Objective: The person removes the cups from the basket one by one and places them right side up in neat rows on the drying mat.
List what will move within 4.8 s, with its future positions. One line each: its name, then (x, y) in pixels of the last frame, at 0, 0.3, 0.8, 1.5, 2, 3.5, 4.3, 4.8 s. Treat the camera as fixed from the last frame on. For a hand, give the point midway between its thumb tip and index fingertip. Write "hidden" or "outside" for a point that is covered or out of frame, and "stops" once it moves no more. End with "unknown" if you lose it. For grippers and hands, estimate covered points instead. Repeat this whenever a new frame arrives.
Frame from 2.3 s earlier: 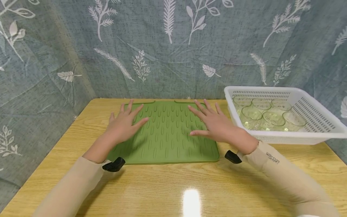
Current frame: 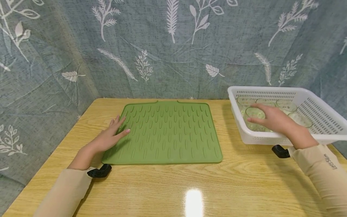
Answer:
clear green glass cup: (253, 119) (253, 119) (253, 119) (251, 119) (251, 119) (256, 110) (259, 104) (254, 101)
left hand: (123, 122) (121, 124) (117, 127) (118, 129) unknown
right hand: (239, 111) (238, 114) (238, 116) (241, 118) (241, 118) (245, 104) (247, 96) (242, 93)

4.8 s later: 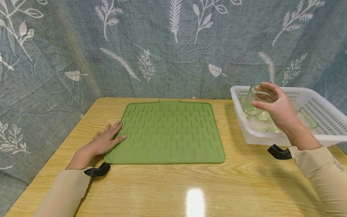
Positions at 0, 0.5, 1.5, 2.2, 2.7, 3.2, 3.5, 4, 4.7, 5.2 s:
clear green glass cup: (258, 101) (243, 100) (202, 105) (176, 114) (166, 115) (160, 113) (158, 111) (154, 111) stops
right hand: (245, 93) (229, 92) (190, 99) (166, 108) (156, 109) (151, 106) (149, 104) (145, 104) stops

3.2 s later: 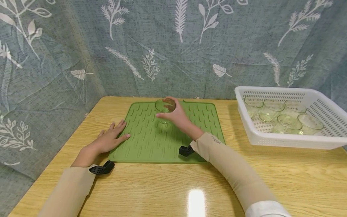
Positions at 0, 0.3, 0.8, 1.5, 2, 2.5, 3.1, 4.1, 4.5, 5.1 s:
clear green glass cup: (165, 112) (162, 110) (159, 111) stops
right hand: (155, 105) (153, 104) (150, 103) (148, 104) (149, 104) (149, 104) (153, 101) (162, 101) (170, 106) (187, 108)

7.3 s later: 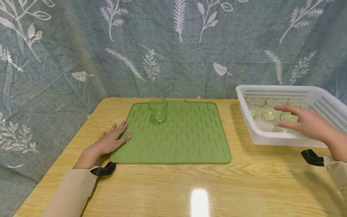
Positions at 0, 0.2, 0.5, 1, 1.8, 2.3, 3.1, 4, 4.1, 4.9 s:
clear green glass cup: (286, 123) (286, 123) (286, 123) (286, 123) (283, 123) (281, 123) (280, 122) (281, 115) (282, 114) (286, 109)
right hand: (263, 115) (268, 117) (272, 119) (275, 120) (269, 120) (268, 120) (269, 121) (270, 112) (271, 111) (269, 103)

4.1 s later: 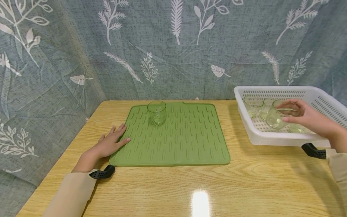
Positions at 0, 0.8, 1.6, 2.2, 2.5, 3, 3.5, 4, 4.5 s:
clear green glass cup: (279, 115) (283, 110) (276, 103) (257, 102) (243, 105) (225, 106) (210, 109) (198, 113) (190, 113)
right hand: (269, 112) (267, 104) (261, 96) (243, 96) (229, 98) (212, 101) (198, 104) (187, 107) (179, 106)

